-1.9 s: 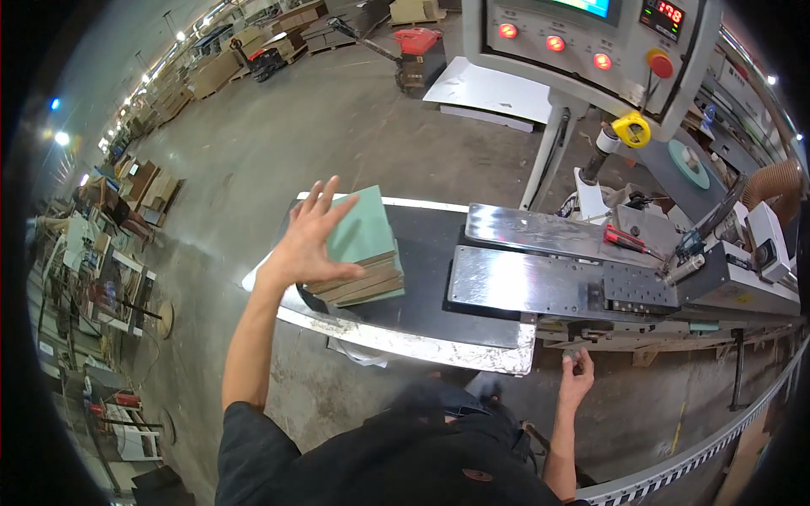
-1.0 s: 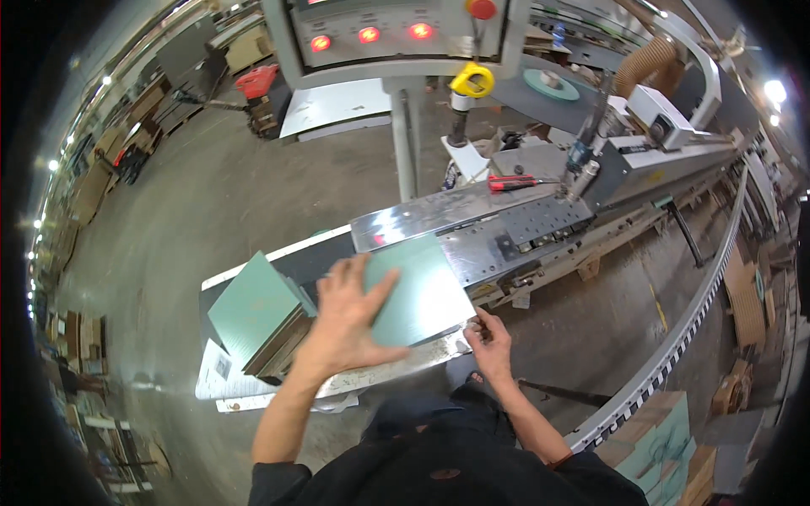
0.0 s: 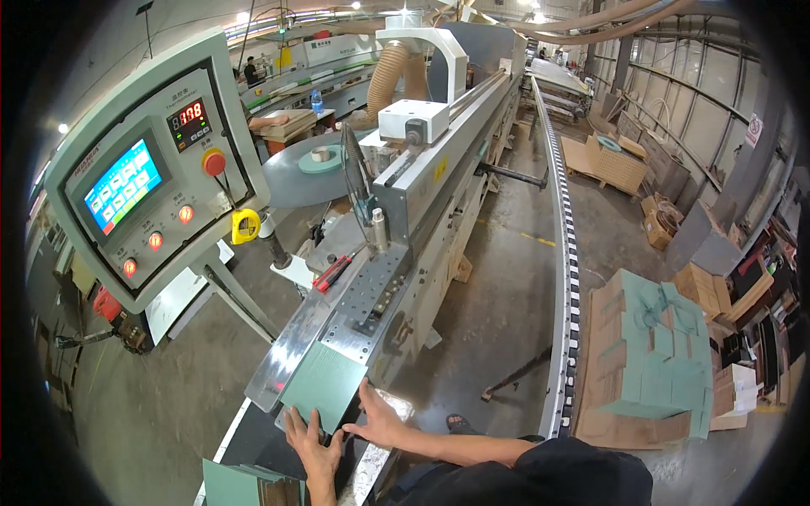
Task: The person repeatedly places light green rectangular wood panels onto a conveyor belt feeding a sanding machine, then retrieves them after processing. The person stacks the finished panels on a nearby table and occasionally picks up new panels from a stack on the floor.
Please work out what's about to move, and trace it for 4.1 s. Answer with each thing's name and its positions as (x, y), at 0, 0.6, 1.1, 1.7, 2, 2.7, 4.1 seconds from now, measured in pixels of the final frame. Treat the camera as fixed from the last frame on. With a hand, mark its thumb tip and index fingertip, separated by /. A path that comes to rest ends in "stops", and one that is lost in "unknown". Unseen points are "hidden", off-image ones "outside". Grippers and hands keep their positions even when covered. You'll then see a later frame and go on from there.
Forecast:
light green wood panel: (323, 386) (323, 387) (335, 365) (373, 304) (403, 287) (434, 228) hidden
light green wood panel: (230, 487) (230, 487) (230, 487) (230, 487) (230, 487) (230, 487) (335, 387)
left hand: (340, 434)/(314, 410) (338, 437)/(315, 418) (352, 420)/(328, 397) (385, 357)/(367, 335) (405, 319)/(388, 301) (323, 435)/(296, 413) (351, 428)/(314, 384)
right hand: (347, 423)/(368, 373) (345, 426)/(369, 375) (359, 408)/(380, 353) (392, 346)/(408, 295) (410, 313)/(426, 267) (404, 347)/(403, 325) (379, 408)/(374, 389)

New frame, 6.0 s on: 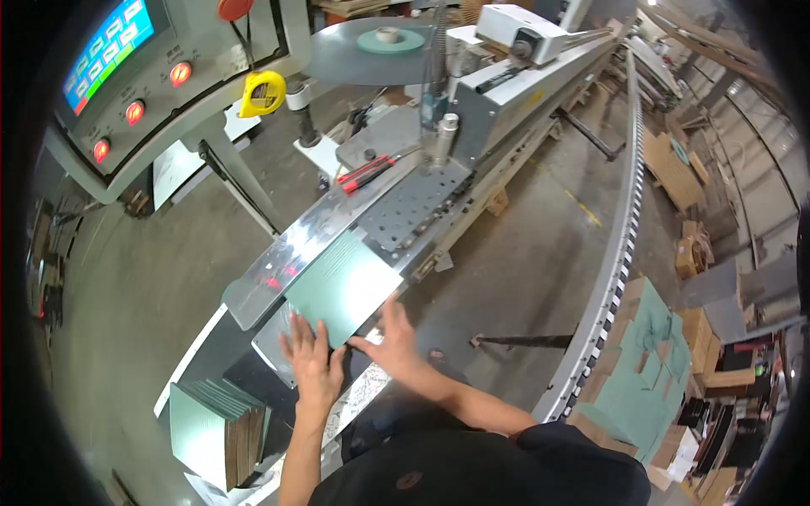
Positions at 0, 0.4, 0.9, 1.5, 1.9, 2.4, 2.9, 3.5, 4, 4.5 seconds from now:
light green wood panel: (344, 287) (390, 231) (455, 209) (504, 162) hidden hidden hidden hidden hidden hidden
light green wood panel: (197, 436) (197, 436) (197, 436) (197, 436) (200, 431) (210, 419) (325, 319) (311, 320) (308, 324) (337, 291)
left hand: (337, 353)/(318, 323) (382, 304)/(370, 269) (436, 244)/(425, 220) (324, 386)/(288, 344) (239, 461)/(182, 418) (254, 460)/(188, 401) (332, 364)/(303, 310) (318, 360)/(289, 331) (317, 372)/(290, 346) (343, 347)/(318, 315)
right hand: (350, 340)/(394, 288) (396, 294)/(437, 238) (446, 237)/(480, 195) (431, 282)/(434, 260) (386, 334)/(379, 314) (369, 360)/(363, 340) (366, 353)/(370, 329) (333, 357)/(359, 314) (327, 363)/(364, 317) (355, 340)/(392, 290)

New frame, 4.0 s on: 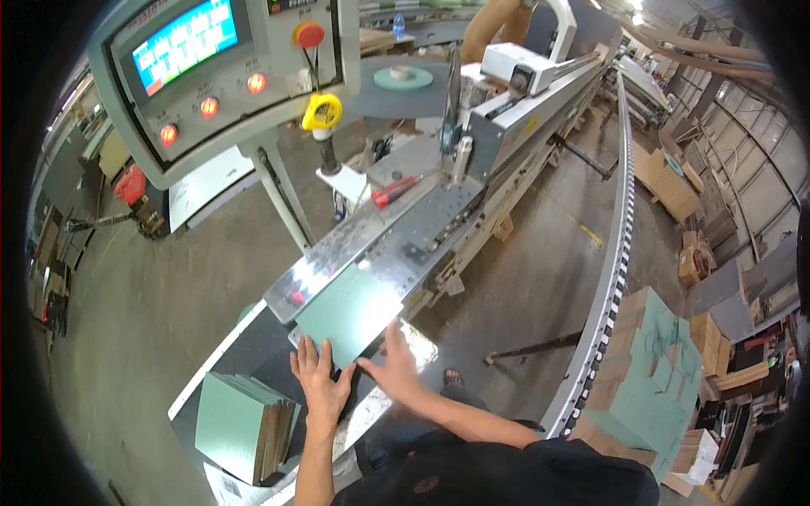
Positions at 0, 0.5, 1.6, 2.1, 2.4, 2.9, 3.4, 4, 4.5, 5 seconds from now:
light green wood panel: (348, 314) (377, 284) (487, 201) (521, 174) hidden hidden hidden hidden hidden hidden
light green wood panel: (230, 424) (230, 424) (230, 424) (230, 424) (229, 420) (212, 427) (357, 316) (350, 311) (372, 287) (428, 231)
left hand: (350, 366)/(325, 340) (376, 343)/(356, 309) (475, 240)/(466, 219) (307, 411)/(253, 363) (278, 446)/(222, 394) (264, 435)/(205, 391) (381, 348)/(358, 305) (357, 367)/(329, 338) (375, 352)/(357, 324) (427, 293)/(413, 270)
right hand: (360, 358)/(397, 313) (387, 336)/(423, 286) (480, 225)/(499, 197) (456, 307)/(456, 289) (422, 322)/(421, 308) (418, 336)/(415, 319) (405, 342)/(406, 321) (383, 360)/(405, 307) (386, 341)/(420, 292) (438, 284)/(466, 238)

